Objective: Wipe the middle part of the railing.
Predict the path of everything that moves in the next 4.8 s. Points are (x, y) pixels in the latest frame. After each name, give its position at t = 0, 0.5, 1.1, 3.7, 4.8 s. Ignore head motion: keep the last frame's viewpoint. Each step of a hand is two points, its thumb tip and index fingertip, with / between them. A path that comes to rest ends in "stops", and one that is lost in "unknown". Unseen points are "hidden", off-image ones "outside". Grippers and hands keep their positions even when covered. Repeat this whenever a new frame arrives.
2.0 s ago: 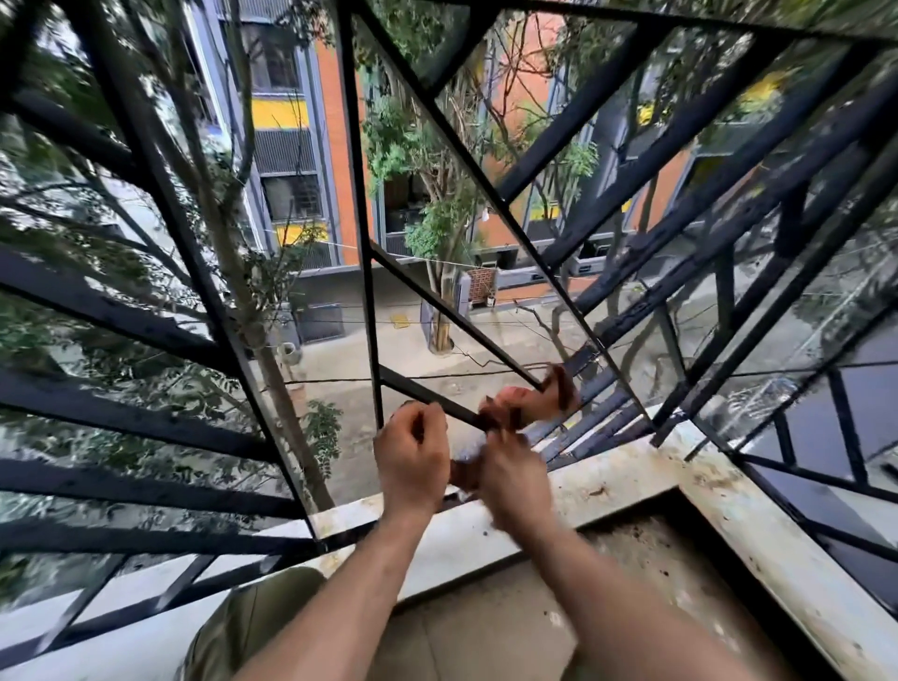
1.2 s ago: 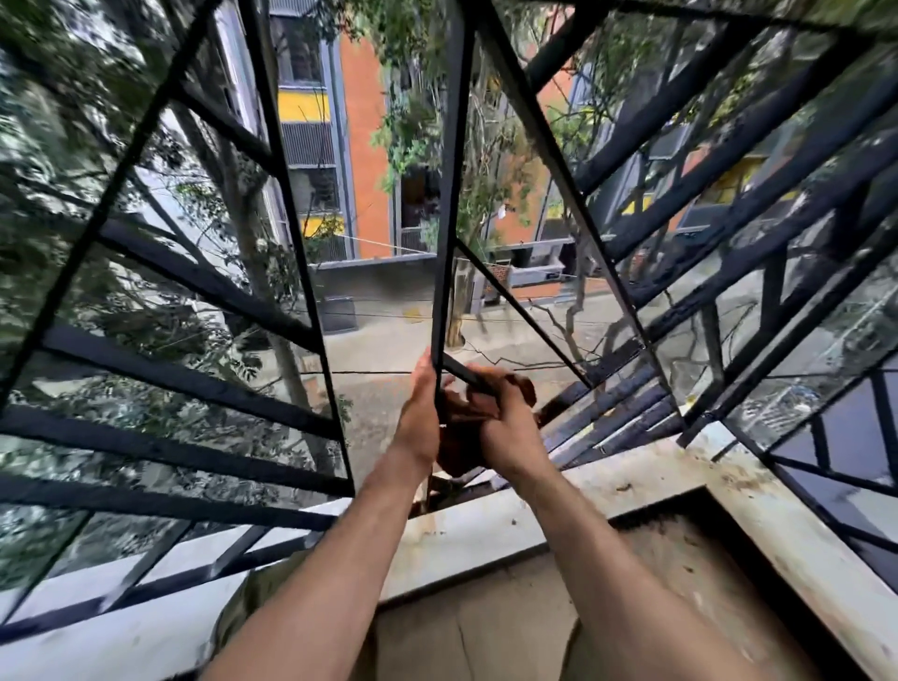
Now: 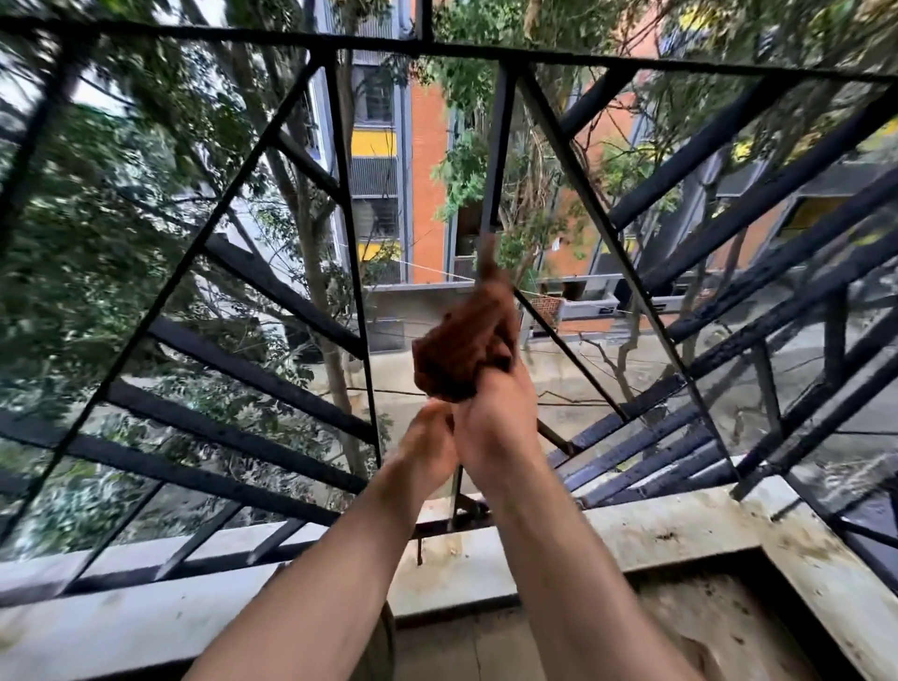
reddish-brown cleaning cloth: (451, 397) (453, 394) (388, 511) (484, 490) (530, 501)

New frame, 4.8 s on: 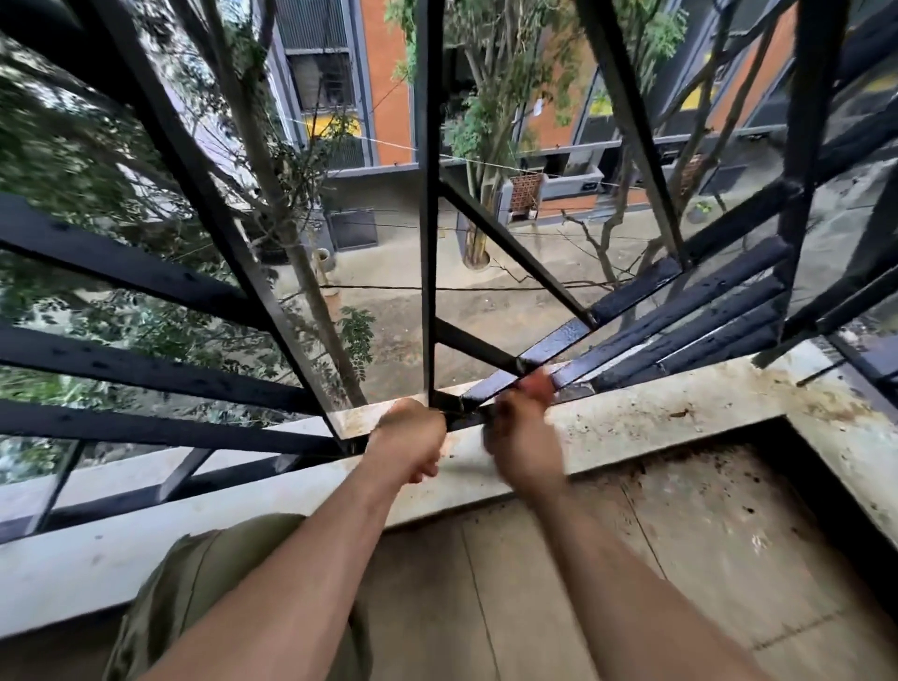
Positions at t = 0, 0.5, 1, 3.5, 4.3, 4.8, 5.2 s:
reddish-brown cleaning cloth: (530, 390) (589, 359) (657, 322) (639, 385) (751, 292) (757, 350) (749, 372)
left hand: (433, 432)/(447, 448) (540, 447)/(536, 436) (576, 391)/(553, 366) (655, 379)/(623, 345) (732, 372)/(715, 338) (761, 373)/(714, 332) (753, 343)/(717, 347)

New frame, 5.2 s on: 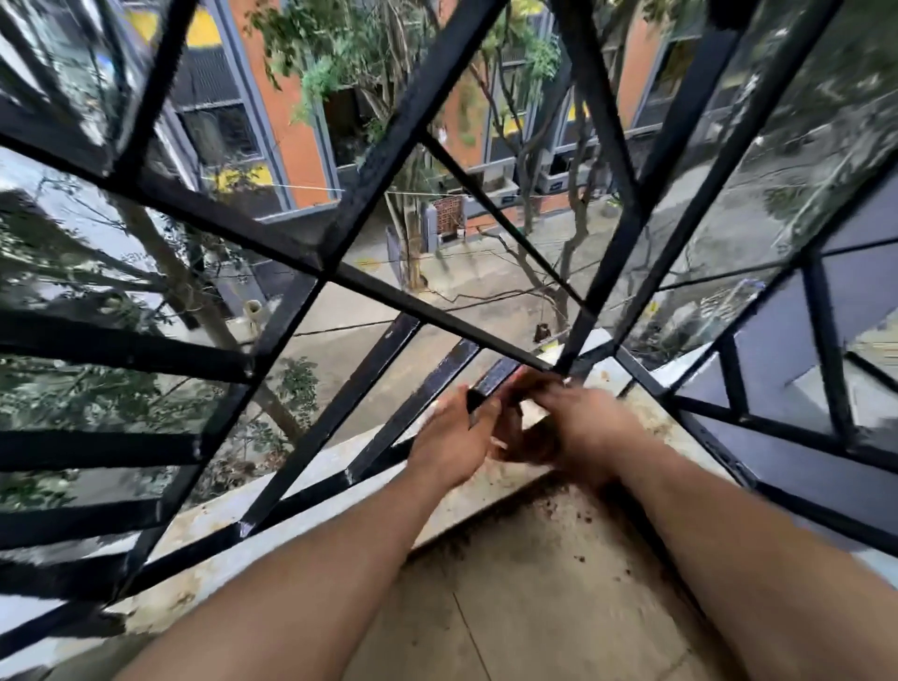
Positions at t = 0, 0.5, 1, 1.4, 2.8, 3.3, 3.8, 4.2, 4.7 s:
reddish-brown cleaning cloth: (526, 418) (551, 396) (557, 344) (566, 332) hidden hidden (621, 240) outside outside
left hand: (494, 398)/(479, 401) (503, 408)/(467, 389) (506, 420)/(460, 377) (498, 421)/(453, 382) unknown
right hand: (535, 446)/(520, 395) (560, 423)/(556, 392) (557, 395)/(548, 334) (597, 384)/(580, 337) unknown

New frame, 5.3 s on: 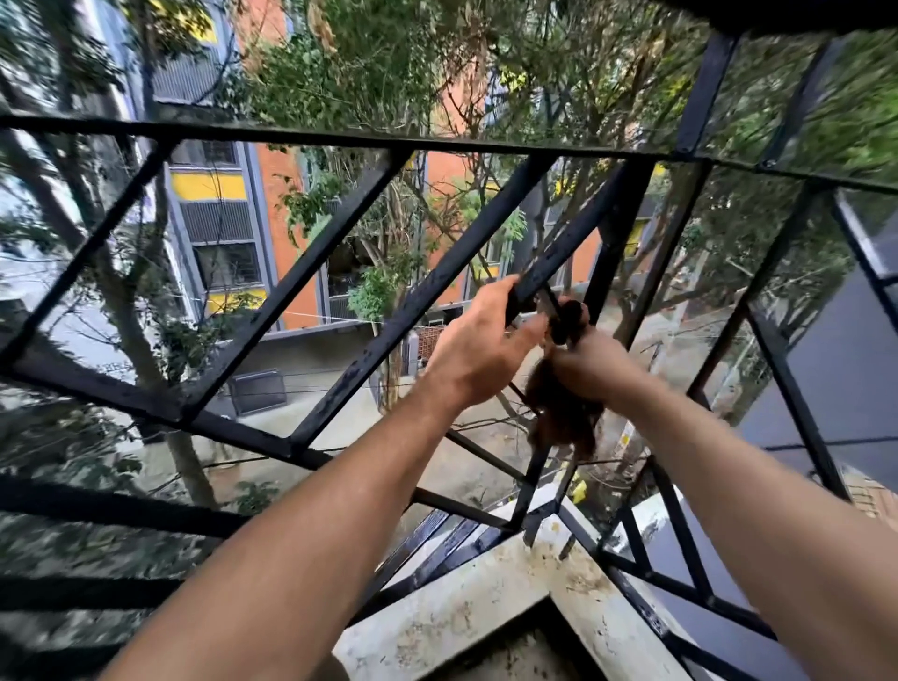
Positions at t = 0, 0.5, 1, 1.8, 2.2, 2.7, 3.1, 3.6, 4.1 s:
reddish-brown cleaning cloth: (561, 400) (552, 375) (576, 435) (518, 433) (541, 440) (585, 424) (544, 441) (515, 479) (489, 467)
left hand: (552, 313)/(525, 276) (543, 305)/(521, 267) (538, 310)/(523, 281) (499, 295)/(501, 292) (495, 306)/(489, 308) (501, 315)/(490, 320) (504, 321)/(488, 336) (480, 370)/(481, 317) (472, 449)/(479, 400)
right hand: (544, 341)/(546, 329) (531, 330)/(531, 296) (580, 422)/(556, 378) (502, 391)/(509, 401) (502, 412)/(502, 421) (565, 421)/(609, 410) (573, 483)/(544, 451) (524, 487)/(520, 452) (503, 482)/(485, 443)

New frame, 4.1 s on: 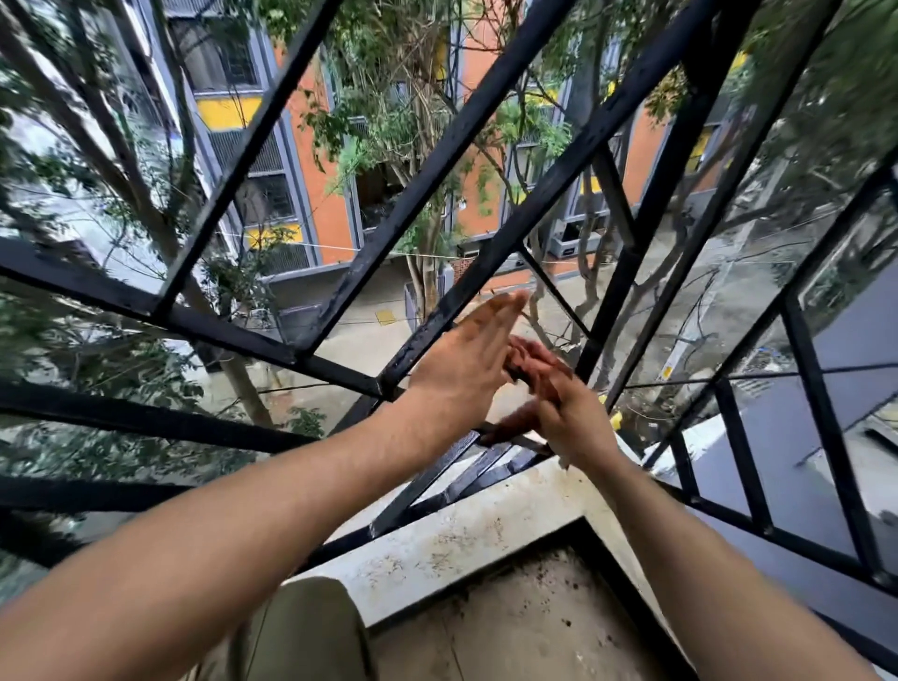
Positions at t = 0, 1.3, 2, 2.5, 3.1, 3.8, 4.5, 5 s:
reddish-brown cleaning cloth: (525, 386) (514, 373) (541, 420) (478, 393) (486, 296) (604, 80) (487, 316) (441, 270)
left hand: (505, 363)/(515, 309) (464, 423)/(435, 413) (477, 429)/(443, 407) (449, 429)/(447, 400) (447, 247)/(477, 265) (521, 95)/(561, 158) (443, 240)/(458, 281) (374, 337)/(392, 331)
right hand: (540, 402)/(521, 361) (539, 412)/(526, 356) (517, 445)/(501, 439) (449, 426)/(436, 404) (464, 284)/(504, 205) (591, 86)/(627, 54) (431, 391)/(414, 322) (346, 376)/(351, 365)

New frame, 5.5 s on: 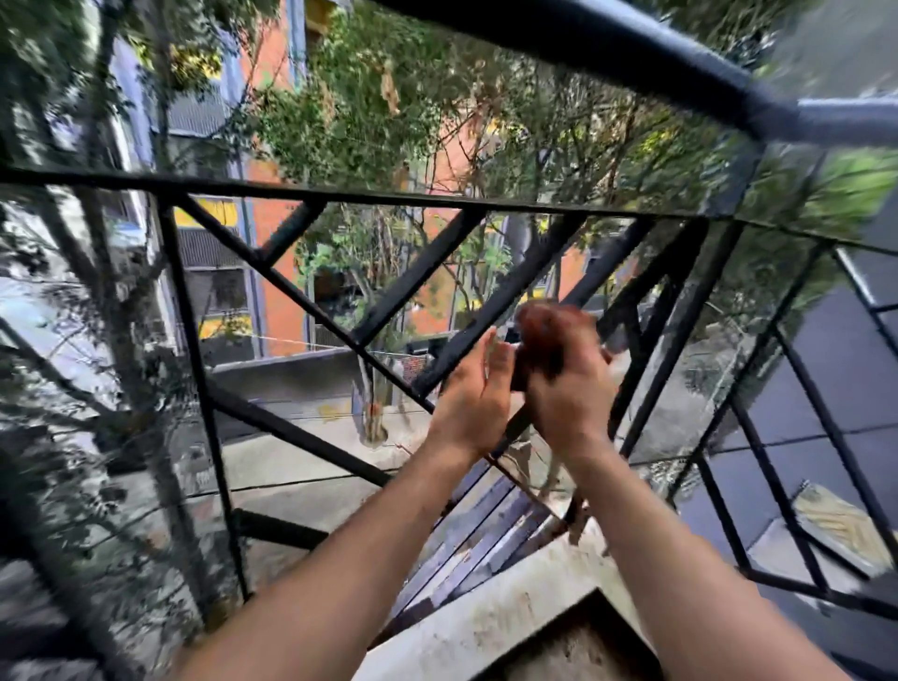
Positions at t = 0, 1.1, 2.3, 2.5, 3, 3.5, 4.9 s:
reddish-brown cleaning cloth: (544, 337) (522, 364) (466, 355) (529, 260) (417, 361) (389, 296) hidden
left hand: (506, 342)/(506, 332) (535, 346)/(521, 322) (433, 285)/(448, 280) (423, 293)/(434, 286) (356, 305)/(382, 335) (268, 289)/(328, 301) outside
right hand: (516, 367)/(508, 331) (489, 401)/(499, 359) (425, 380)/(415, 350) (548, 265)/(536, 243) (413, 363)/(395, 355) (372, 369)/(375, 309) (184, 163)/(165, 154)

